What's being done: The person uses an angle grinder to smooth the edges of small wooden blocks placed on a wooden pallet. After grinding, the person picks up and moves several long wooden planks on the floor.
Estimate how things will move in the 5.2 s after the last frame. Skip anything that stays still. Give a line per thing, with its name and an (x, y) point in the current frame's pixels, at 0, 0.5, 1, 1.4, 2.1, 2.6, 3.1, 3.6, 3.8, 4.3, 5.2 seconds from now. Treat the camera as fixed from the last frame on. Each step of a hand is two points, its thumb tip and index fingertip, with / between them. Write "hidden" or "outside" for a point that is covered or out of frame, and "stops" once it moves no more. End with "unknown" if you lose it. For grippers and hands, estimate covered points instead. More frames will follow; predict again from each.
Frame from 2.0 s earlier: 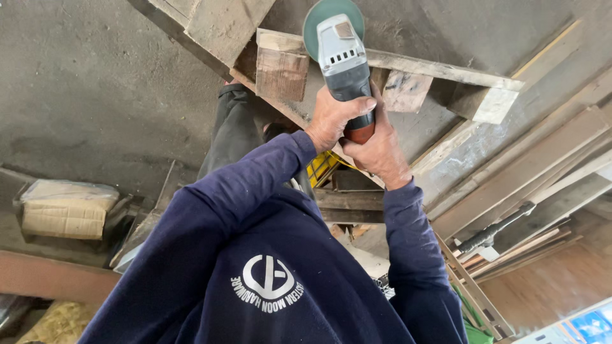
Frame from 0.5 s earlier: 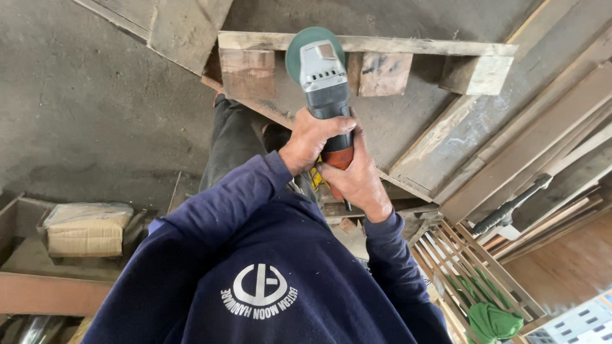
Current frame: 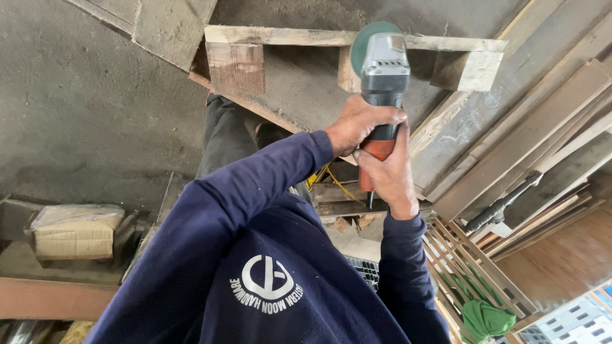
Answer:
angle grinder with green disc: (382, 94) (384, 91) (365, 81) (343, 100) (362, 111) (380, 130) (393, 139) (311, 149) (276, 143) (267, 134) (258, 136)
wooden plank with three attached blocks: (350, 48) (350, 48) (350, 48) (350, 48) (350, 48) (355, 46) (371, 52) stops
left hand: (400, 116)/(399, 111) (401, 107)/(401, 107) (382, 98)/(385, 95) (361, 132)/(353, 110) (238, 100)/(198, 58) (247, 83)/(241, 2) (245, 96)/(235, 9) (251, 153)/(240, 135) (287, 167)/(291, 156) (285, 156)/(287, 148) (280, 148)/(281, 138)
right hand: (358, 151)/(385, 117) (360, 150)/(402, 100) (347, 146)/(385, 93) (319, 165)/(349, 124) (320, 153)/(354, 117) (334, 167)/(367, 136) (341, 179)/(376, 148) (288, 196)/(318, 152) (264, 198)/(287, 157) (258, 195)/(280, 153) (254, 191)/(275, 145)

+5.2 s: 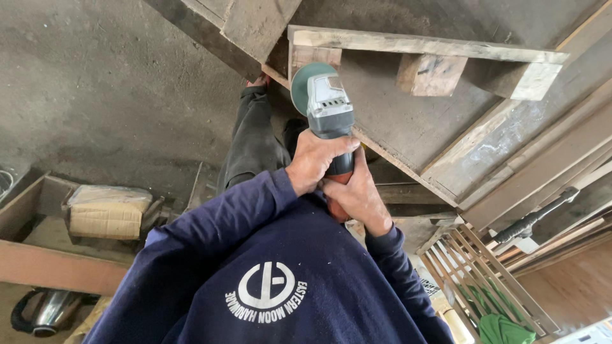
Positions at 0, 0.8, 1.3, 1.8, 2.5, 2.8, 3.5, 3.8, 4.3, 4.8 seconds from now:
angle grinder with green disc: (332, 126) (346, 119) (342, 133) (339, 141) (341, 128) (327, 114) (324, 115) (326, 120) (330, 116) (316, 116)
left hand: (355, 139)/(353, 130) (364, 140)/(362, 135) (363, 148)/(362, 140) (360, 157)/(358, 150) (361, 144)/(363, 138) (347, 132)/(347, 125) (347, 132)/(345, 123) (350, 136)/(347, 126) (352, 136)/(348, 127) (338, 136)/(336, 128)
right hand: (324, 177)/(344, 136) (332, 176)/(351, 142) (330, 182)/(349, 145) (326, 196)/(350, 153) (330, 184)/(359, 137) (320, 177)/(342, 130) (318, 175)/(338, 132) (319, 177)/(337, 135) (321, 177)/(341, 135) (312, 180)/(327, 134)

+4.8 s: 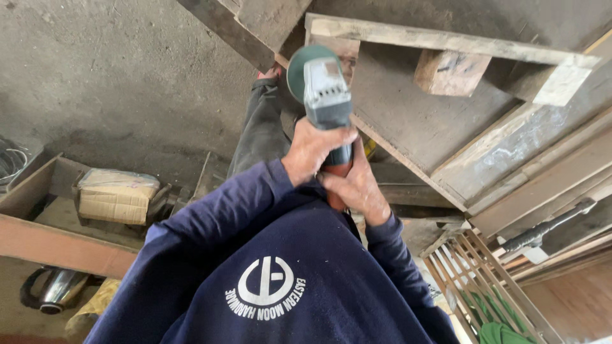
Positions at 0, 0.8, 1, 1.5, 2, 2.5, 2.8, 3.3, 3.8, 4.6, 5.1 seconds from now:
angle grinder with green disc: (329, 114) (318, 117) (326, 98) (311, 100) (317, 91) (336, 82) (335, 111) (337, 134) (348, 138) (319, 131) (316, 133)
left hand: (350, 136)/(348, 127) (340, 134)/(340, 126) (347, 117)/(346, 109) (339, 117)/(334, 104) (343, 109)/(338, 99) (356, 106)/(353, 97) (357, 130)/(352, 121) (360, 153)/(357, 143) (368, 159)/(364, 148) (341, 151)/(337, 137) (338, 149)/(333, 136)
right hand: (321, 179)/(339, 133) (314, 178)/(332, 129) (319, 164)/(340, 115) (311, 165)/(329, 114) (315, 158)/(332, 113) (327, 154)/(347, 107) (327, 173)/(346, 130) (328, 189)/(349, 142) (336, 193)/(359, 146) (314, 188)/(335, 136) (310, 188)/(332, 137)

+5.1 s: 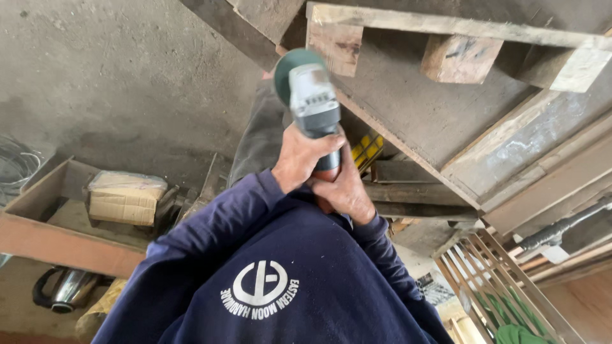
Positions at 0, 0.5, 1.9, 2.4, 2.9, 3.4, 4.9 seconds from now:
angle grinder with green disc: (318, 119) (315, 106) (323, 119) (329, 124) (332, 129) (371, 140) (358, 132)
left hand: (341, 136)/(336, 122) (337, 125)/(334, 116) (346, 134)/(341, 125) (352, 141)/(348, 129) (355, 142)/(350, 130) (386, 161)/(383, 143) (377, 153)/(377, 136)
right hand: (313, 178)/(334, 125) (307, 168)/(327, 118) (319, 176)/(334, 129) (323, 181)/(345, 126) (327, 181)/(346, 130) (345, 188)/(374, 149) (344, 180)/(378, 133)

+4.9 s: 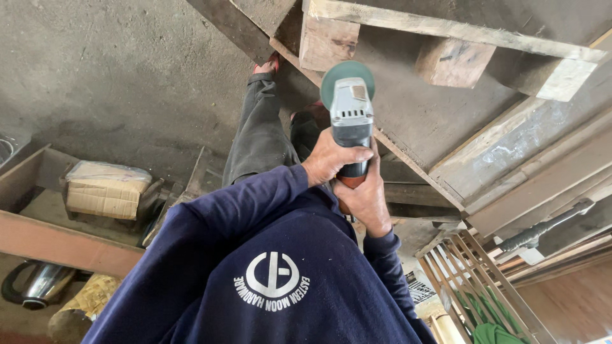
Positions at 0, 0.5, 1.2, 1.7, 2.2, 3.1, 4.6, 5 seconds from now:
angle grinder with green disc: (351, 133) (318, 116) (339, 115) (325, 128) (344, 134) (448, 155) (452, 163) (507, 195)
left hand: (369, 155)/(370, 138) (337, 136)/(342, 129) (356, 137)/(358, 127) (345, 148)/(346, 138) (359, 155)/(359, 143) (458, 178)/(454, 162) (456, 184)/(450, 167) (453, 109)/(474, 67)
right hand: (335, 180)/(371, 135) (312, 177)/(346, 129) (322, 173)/(355, 131) (317, 179)/(350, 130) (327, 182)/(363, 138) (424, 179)/(449, 154) (433, 189)/(443, 162) (485, 211)/(490, 192)

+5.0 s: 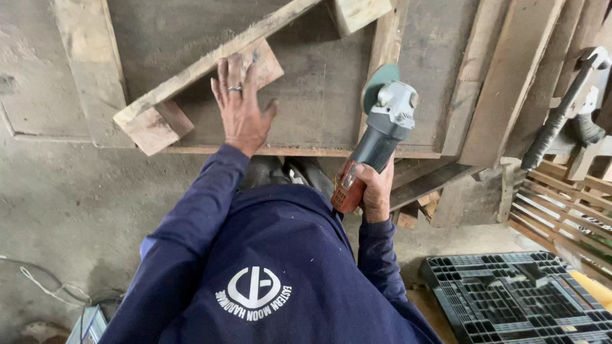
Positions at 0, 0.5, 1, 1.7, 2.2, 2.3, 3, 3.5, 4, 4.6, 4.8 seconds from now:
angle grinder with green disc: (380, 137) (337, 128) (328, 110) (348, 156) (381, 158) (378, 152) (366, 132) (391, 147) (426, 195) (372, 237) (358, 244)
wooden plank with three attached blocks: (245, 50) (231, 34) (234, 33) outside (274, 3) (244, 26) (243, 42) (258, 53) (273, 73) (277, 87) (268, 93)
left hand: (277, 104)/(251, 69) outside outside (312, 20)/outside (285, 43)/outside (267, 48)/outside (261, 61)/(285, 29) (319, 136)/(342, 97) (336, 154)/(367, 139) (334, 167)/(365, 157) (320, 176)/(353, 168)
right hand: (360, 168)/(371, 143) (318, 153)/(331, 132) (312, 129)/(313, 122) (330, 169)/(341, 156) (362, 177)/(364, 160) (363, 170)/(363, 154) (348, 153)/(353, 132) (374, 164)/(378, 147) (411, 209)/(409, 192) (356, 245)/(355, 233) (344, 251)/(344, 237)

